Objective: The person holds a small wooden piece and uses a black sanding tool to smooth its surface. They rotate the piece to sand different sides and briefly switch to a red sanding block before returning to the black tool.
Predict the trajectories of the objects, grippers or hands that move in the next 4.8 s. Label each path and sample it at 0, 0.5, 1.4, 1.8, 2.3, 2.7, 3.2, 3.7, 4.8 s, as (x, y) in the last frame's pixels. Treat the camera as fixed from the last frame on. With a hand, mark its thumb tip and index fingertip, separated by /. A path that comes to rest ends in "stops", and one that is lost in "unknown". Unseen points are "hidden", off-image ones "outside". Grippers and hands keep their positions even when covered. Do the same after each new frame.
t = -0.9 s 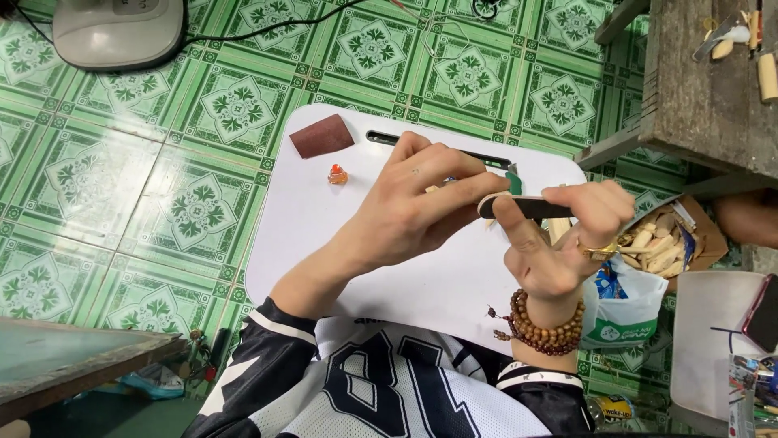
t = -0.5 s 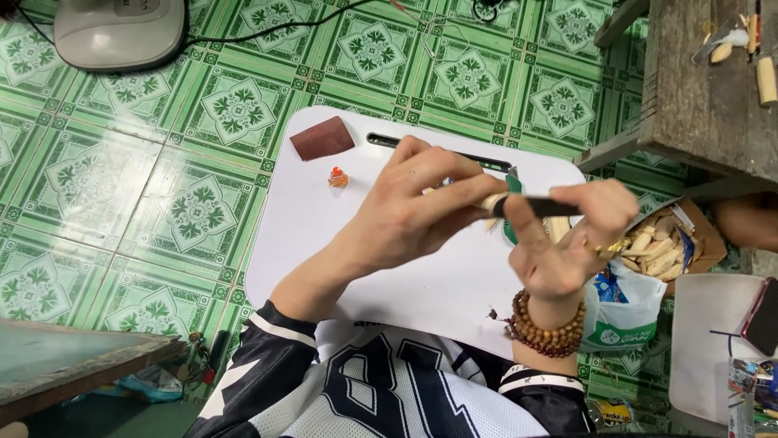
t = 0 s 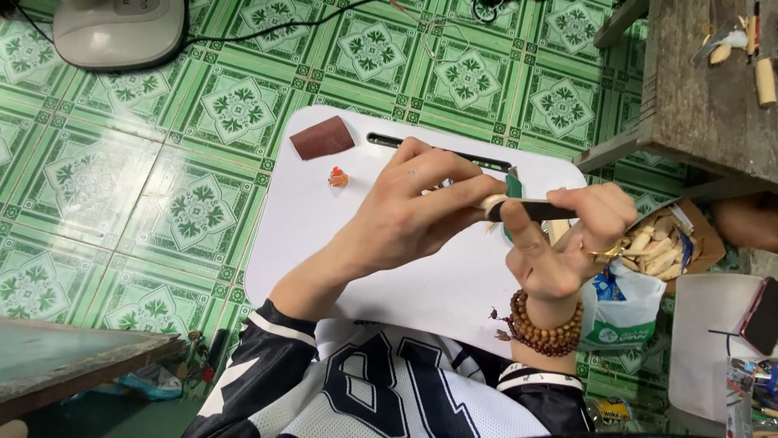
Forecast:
small carved wooden piece: (490, 203) (494, 208) (492, 222) (487, 219) (481, 223) (477, 221) (477, 202) (443, 173) (400, 270)
black sanding stick: (532, 211) (524, 217) (551, 219) (545, 217) (541, 182) (461, 210) (401, 231) stops
left hand: (489, 211)/(498, 186) (490, 205)/(504, 192) (490, 214)/(506, 201) (483, 217)/(498, 201) (477, 222)/(472, 215) (481, 222)/(475, 211) (481, 203)/(475, 193) (455, 183)/(439, 159) (402, 279)/(402, 266)
right hand: (524, 226)/(505, 200) (508, 221)/(503, 209) (552, 227)/(543, 211) (545, 228)/(539, 206) (549, 199)/(560, 165) (445, 185)/(448, 171) (438, 211)/(447, 170) (504, 410)/(537, 392) (471, 271)/(467, 251)

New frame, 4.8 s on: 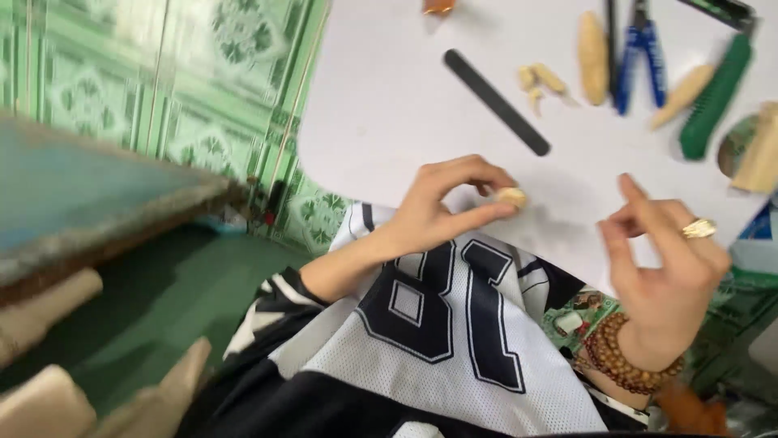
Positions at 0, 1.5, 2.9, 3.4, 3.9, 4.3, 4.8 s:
small carved wooden piece: (511, 197) (531, 206) (512, 199) (505, 196) (467, 166) (413, 168) (403, 165)
left hand: (511, 211)/(514, 190) (535, 205)/(533, 189) (520, 199)/(513, 189) (509, 201)/(507, 188) (471, 169)/(477, 159) (418, 182)/(424, 157) (398, 171)/(396, 151)
right hand: (613, 208)/(623, 181) (660, 233)/(662, 222) outside outside outside outside outside

